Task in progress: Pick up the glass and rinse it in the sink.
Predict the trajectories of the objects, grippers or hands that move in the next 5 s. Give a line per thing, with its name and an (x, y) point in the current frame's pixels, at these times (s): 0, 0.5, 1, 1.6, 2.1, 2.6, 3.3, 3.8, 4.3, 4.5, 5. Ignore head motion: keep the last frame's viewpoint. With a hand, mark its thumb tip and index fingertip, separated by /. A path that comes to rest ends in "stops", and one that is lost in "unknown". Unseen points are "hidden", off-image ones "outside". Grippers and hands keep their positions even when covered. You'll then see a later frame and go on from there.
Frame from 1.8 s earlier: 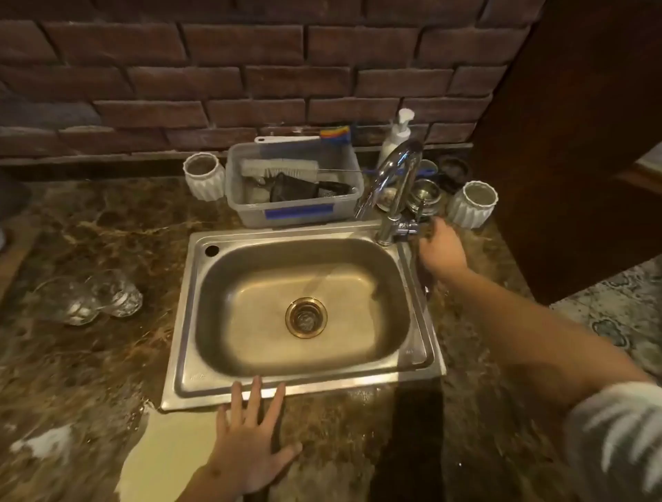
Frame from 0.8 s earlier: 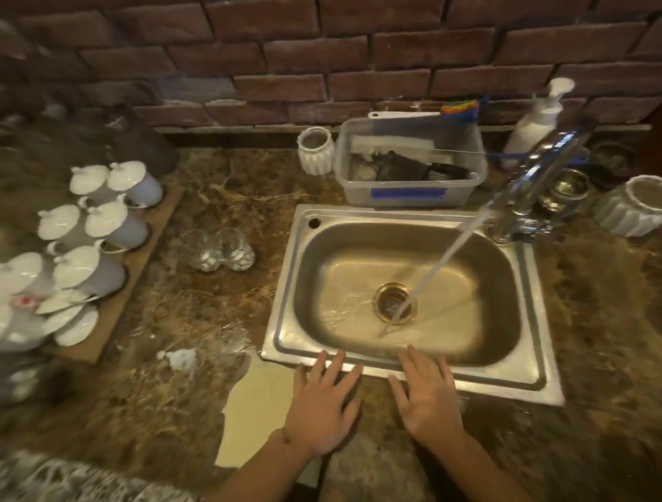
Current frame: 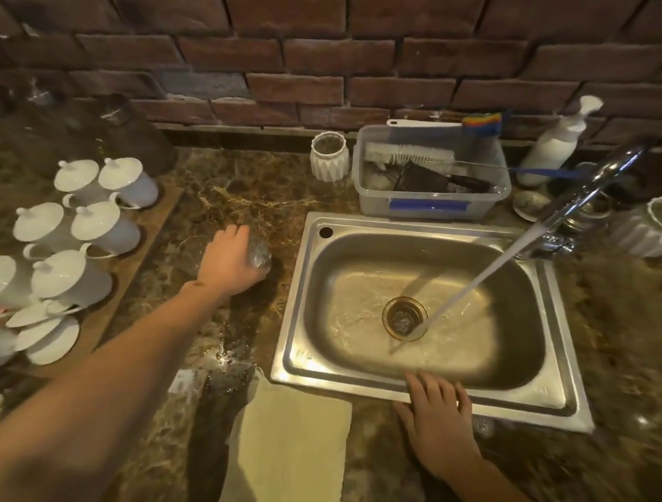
clear drinking glass: (253, 254) (393, 336) (438, 288) (457, 281) (457, 284) (443, 295) (444, 297) (444, 289) (426, 312) (462, 300) (452, 298)
left hand: (269, 270)/(247, 232) (418, 332)/(384, 300) (449, 270)/(441, 283) (465, 254)/(456, 272) (442, 247)/(469, 276) (432, 291)/(451, 280) (430, 290)/(443, 282) (438, 283)/(448, 277) (430, 304)/(430, 317) (459, 300)/(469, 296) (449, 292)/(451, 280)
right hand: (403, 396)/(404, 369) (415, 326)/(413, 303) (445, 293)/(455, 268) (463, 292)/(465, 268) (441, 317)/(440, 316) (441, 335)/(432, 319) (439, 324)/(429, 326) (437, 313)/(430, 316) (424, 334)/(414, 336) (444, 320)/(436, 307) (458, 319)/(444, 302)

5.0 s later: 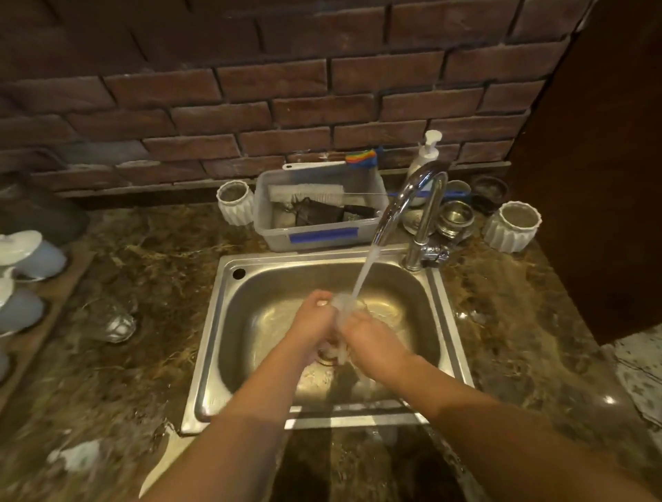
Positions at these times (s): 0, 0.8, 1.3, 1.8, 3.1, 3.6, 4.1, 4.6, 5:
clear drinking glass: (340, 318) (341, 318) (343, 305) (335, 319) (334, 317) (341, 338) (338, 322) (343, 307) (357, 311)
left hand: (337, 312)/(340, 301) (346, 309)/(357, 312) (347, 297)/(347, 310) (337, 319)/(343, 330) (331, 311)/(347, 303) (335, 323)/(350, 319) (334, 311)/(350, 312) (333, 300)/(354, 310) (352, 312)/(350, 307)
right hand: (348, 337)/(336, 323) (340, 326)/(341, 324) (342, 337)/(336, 338) (339, 345)/(338, 345) (347, 338)/(340, 316) (359, 344)/(346, 331) (335, 346)/(346, 328) (325, 317)/(341, 288) (341, 305)/(347, 312)

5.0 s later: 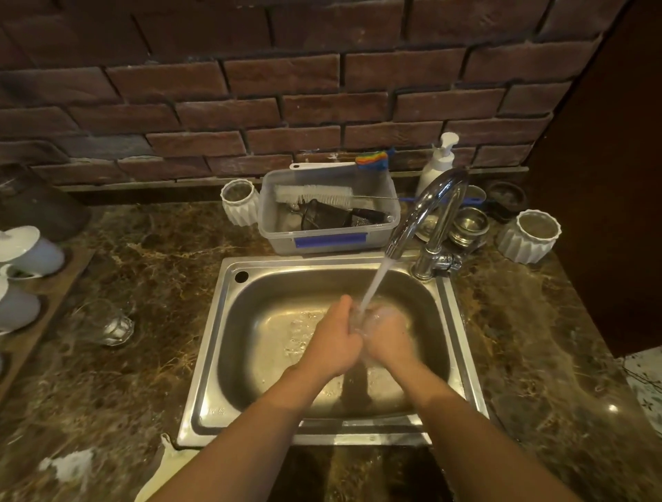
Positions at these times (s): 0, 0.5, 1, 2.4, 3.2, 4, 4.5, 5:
clear drinking glass: (364, 324) (362, 334) (344, 322) (360, 354) (366, 353) (353, 340) (349, 327) (337, 361)
left hand: (358, 324)/(357, 319) (362, 318)/(362, 313) (331, 323)/(332, 315) (361, 325)/(369, 336) (362, 329)/(361, 329) (374, 375)/(355, 322) (365, 354)/(344, 317) (343, 370)/(327, 332)
right hand: (347, 317)/(353, 324) (353, 322)/(360, 324) (352, 328)/(352, 339) (359, 336)/(366, 335) (359, 337)/(364, 342) (348, 350)/(350, 357) (366, 323)/(351, 338) (336, 420)/(347, 410)

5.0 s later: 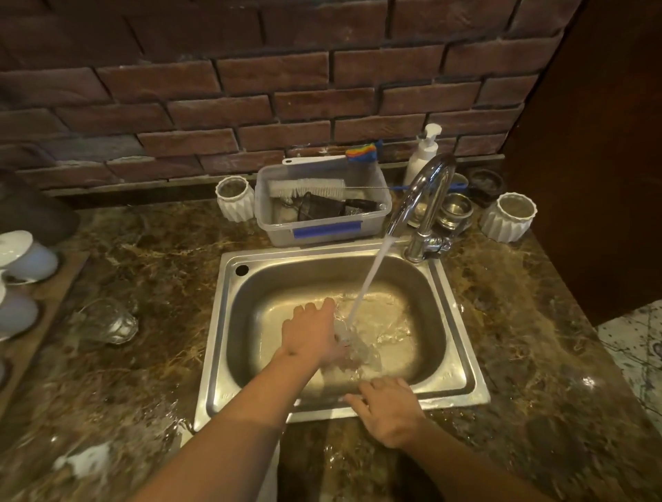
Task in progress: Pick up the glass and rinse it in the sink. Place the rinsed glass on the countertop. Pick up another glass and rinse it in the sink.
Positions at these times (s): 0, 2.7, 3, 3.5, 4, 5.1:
clear drinking glass: (343, 340) (178, 312) stops
clear drinking glass: (110, 322) hidden (157, 374) (312, 341) (350, 318) (348, 309)

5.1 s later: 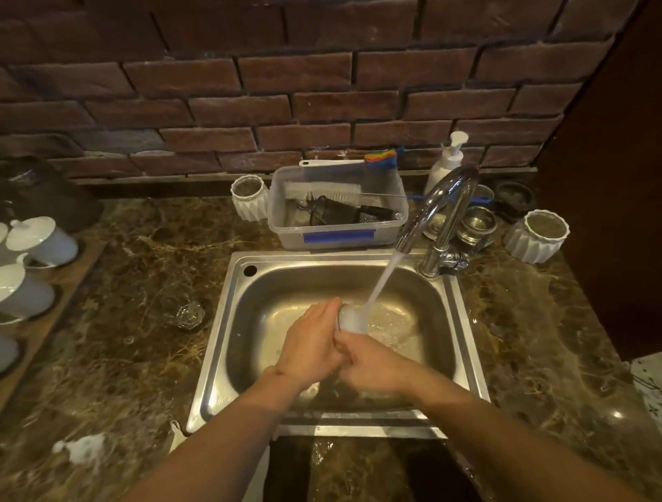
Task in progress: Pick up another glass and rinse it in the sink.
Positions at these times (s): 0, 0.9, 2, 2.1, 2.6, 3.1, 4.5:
clear drinking glass: (351, 323) (341, 320) (350, 317) (350, 321) (345, 326) (354, 301) (353, 301)
left hand: (350, 351)/(344, 312) (338, 303)/(352, 311) (338, 301)/(350, 309) (341, 303)/(359, 319) (346, 307)/(359, 325) (333, 289)/(344, 294) (340, 296)/(356, 308)
right hand: (337, 376)/(319, 359) (337, 345)/(320, 329) (339, 332)/(336, 335) (337, 328)/(342, 343) (336, 347)/(332, 347) (335, 318)/(335, 309) (347, 283)/(347, 312)

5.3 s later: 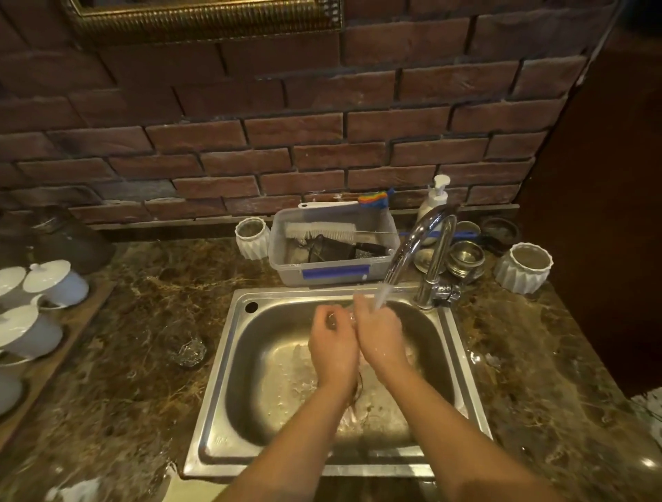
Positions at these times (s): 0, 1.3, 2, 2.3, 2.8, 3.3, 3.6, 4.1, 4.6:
clear drinking glass: (342, 321) (353, 341) (349, 334) (336, 338) (356, 343) (357, 330) (358, 342) (366, 332) (360, 350)
left hand: (338, 307)/(350, 315) (337, 320)/(357, 346) (334, 316)/(349, 322) (325, 320)/(338, 327) (366, 316)/(345, 320) (346, 328)/(348, 326) (355, 342)/(353, 332) (358, 332)/(358, 339) (352, 345)/(356, 333)
right hand: (355, 294)/(350, 317) (339, 365)/(326, 358) (334, 356)/(324, 337) (339, 341)/(341, 325) (363, 331)/(358, 348) (362, 335)/(354, 350) (368, 342)/(368, 346) (375, 334)/(375, 346) (370, 344)/(367, 337)

